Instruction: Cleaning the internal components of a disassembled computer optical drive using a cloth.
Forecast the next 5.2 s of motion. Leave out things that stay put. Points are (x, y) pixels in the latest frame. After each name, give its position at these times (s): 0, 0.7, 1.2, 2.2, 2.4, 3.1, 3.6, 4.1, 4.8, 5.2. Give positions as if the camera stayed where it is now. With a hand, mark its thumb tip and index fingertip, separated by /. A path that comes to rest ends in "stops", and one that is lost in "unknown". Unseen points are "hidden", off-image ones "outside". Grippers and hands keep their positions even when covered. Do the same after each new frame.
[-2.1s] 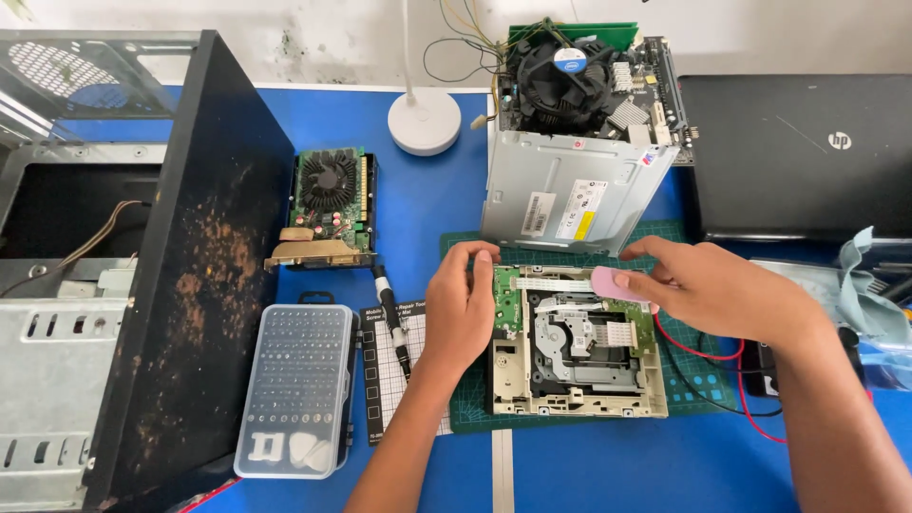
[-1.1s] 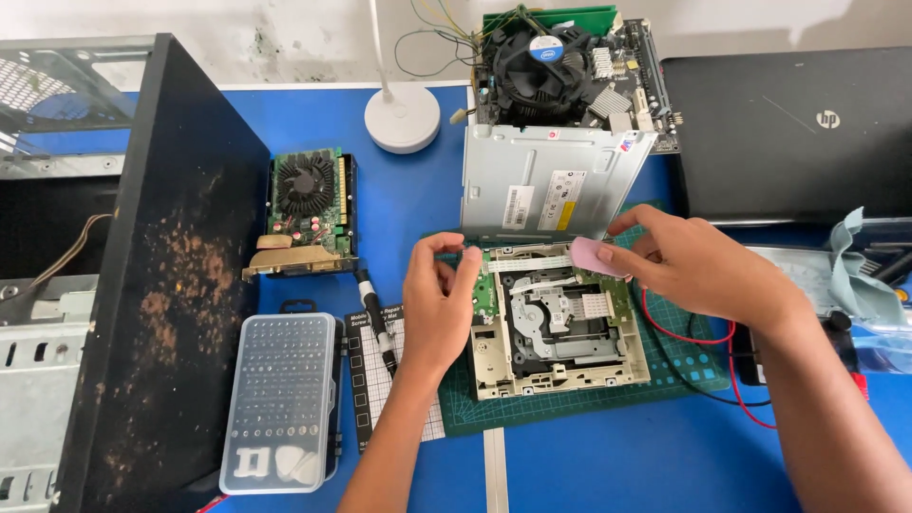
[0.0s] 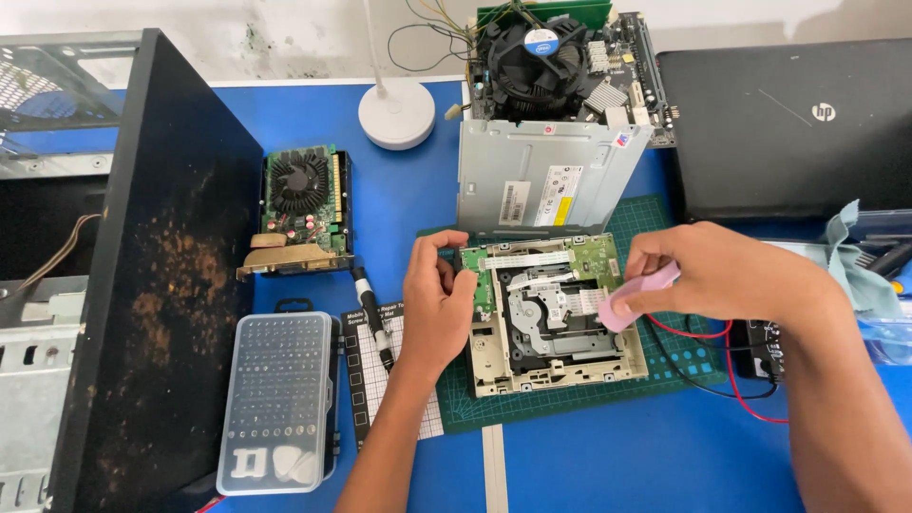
pink cleaning brush: (638, 294) (629, 258) (627, 243) (608, 248) (592, 254) (562, 283) (553, 294) (543, 284) (548, 321) (552, 331)
right hand: (616, 305)/(637, 301) (603, 260)/(640, 267) (595, 239)/(638, 254) (575, 246)/(620, 259) (557, 252)/(610, 263) (556, 305)/(567, 272) (549, 312)/(555, 293) (545, 300)/(544, 276) (549, 338)/(546, 323) (554, 349)/(548, 329)

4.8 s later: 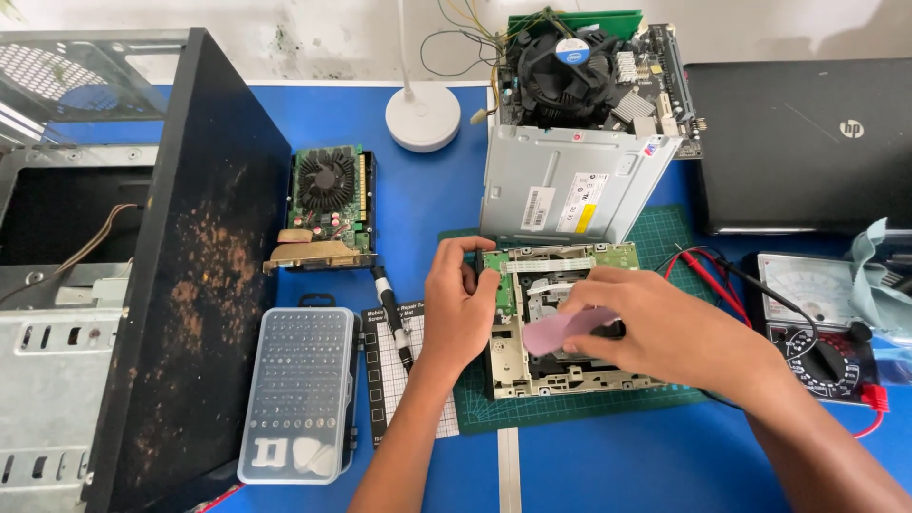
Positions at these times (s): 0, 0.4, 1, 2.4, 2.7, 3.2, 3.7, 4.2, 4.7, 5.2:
pink cleaning brush: (567, 326) (571, 337) (578, 335) (607, 295) (620, 286) (646, 290) (656, 283) (658, 290) (661, 298) (663, 301)
right hand: (568, 344)/(565, 329) (573, 355)/(566, 335) (578, 352)/(573, 336) (607, 305)/(599, 288) (621, 300)/(609, 280) (644, 293)/(646, 289) (647, 276)/(662, 288) (647, 280)/(650, 296) (647, 298)/(654, 309) (646, 300)/(659, 312)

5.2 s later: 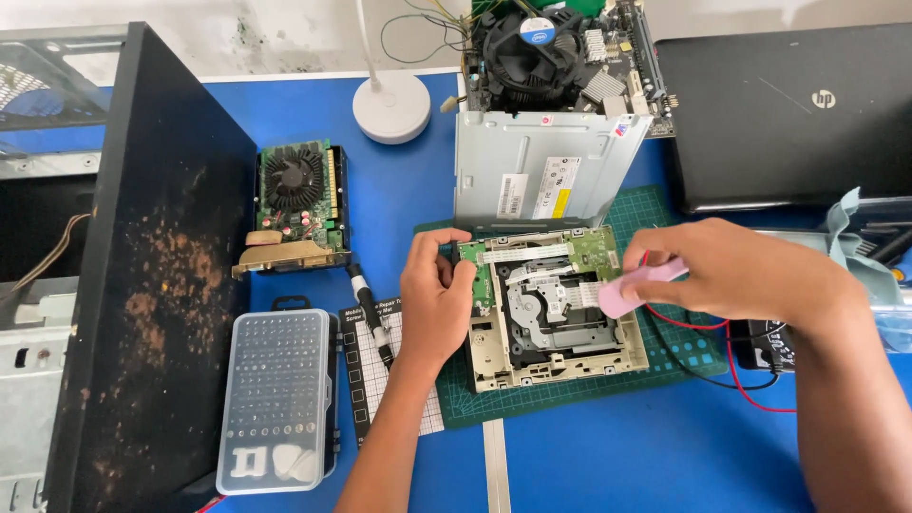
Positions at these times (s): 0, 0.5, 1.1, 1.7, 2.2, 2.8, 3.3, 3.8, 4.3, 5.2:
pink cleaning brush: (640, 284) (632, 263) (612, 254) (607, 255) (610, 236) (615, 243) (623, 250) (632, 240) (627, 242) (609, 241)
right hand: (623, 283)/(637, 295) (616, 261)/(629, 269) (582, 254)/(609, 274) (586, 250)/(600, 265) (596, 231)/(613, 244) (603, 234)/(625, 260) (594, 247)/(625, 262) (607, 231)/(641, 249) (604, 235)/(628, 248) (597, 233)/(614, 251)

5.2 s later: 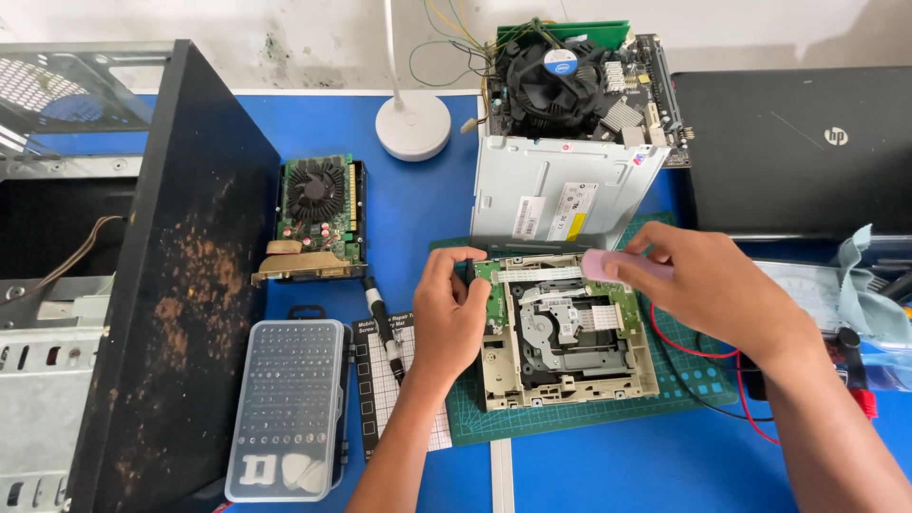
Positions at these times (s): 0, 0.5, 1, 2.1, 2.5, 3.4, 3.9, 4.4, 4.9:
pink cleaning brush: (623, 266) (624, 265) (633, 269) (636, 275) (640, 260) (629, 253) (627, 267) stops
right hand: (611, 258)/(627, 276) (608, 256)/(629, 281) (613, 261)/(631, 282) (615, 265)/(637, 277) (612, 249)/(647, 275) (619, 249)/(633, 254) (607, 257)/(630, 280) (613, 267)/(612, 266) (616, 271)/(619, 257)

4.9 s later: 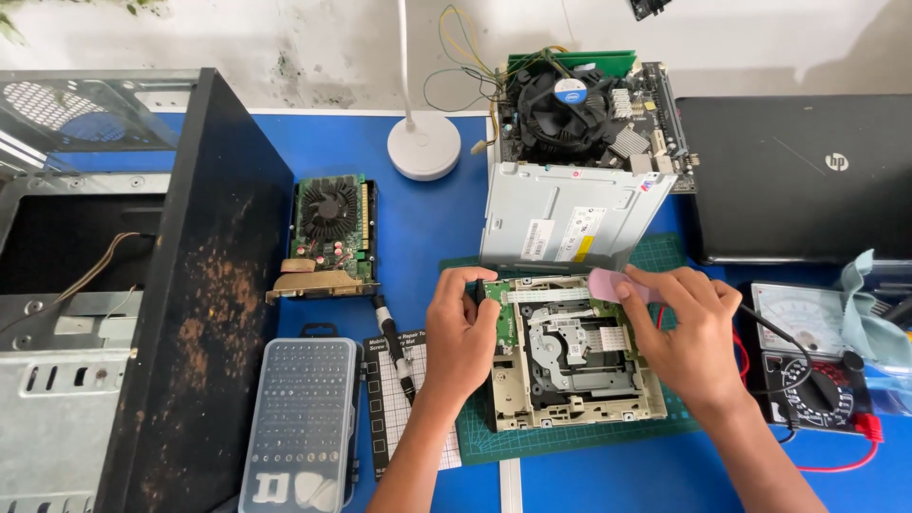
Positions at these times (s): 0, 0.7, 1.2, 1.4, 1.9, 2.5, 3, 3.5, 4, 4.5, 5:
pink cleaning brush: (636, 289) (640, 292) (645, 295) (645, 294) (637, 296) (648, 292) (649, 293) (648, 299) stops
right hand: (623, 292)/(626, 279) (621, 297)/(622, 266) (612, 304)/(629, 289) (616, 308)/(628, 287) (620, 309)/(617, 287) (631, 299)/(629, 285) (633, 301)/(631, 287) (623, 314)/(632, 291) stops

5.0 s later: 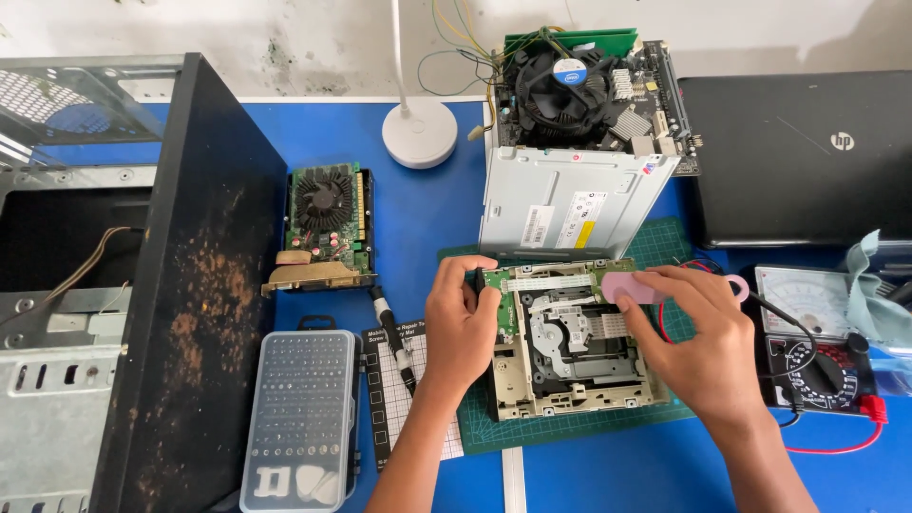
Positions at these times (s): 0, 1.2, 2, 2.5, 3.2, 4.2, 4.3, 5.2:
right hand: (627, 303)/(639, 281) (652, 286)/(650, 264) (635, 298)/(636, 281) (641, 297)/(648, 278) (638, 301)/(647, 288) (642, 294)/(639, 271) stops

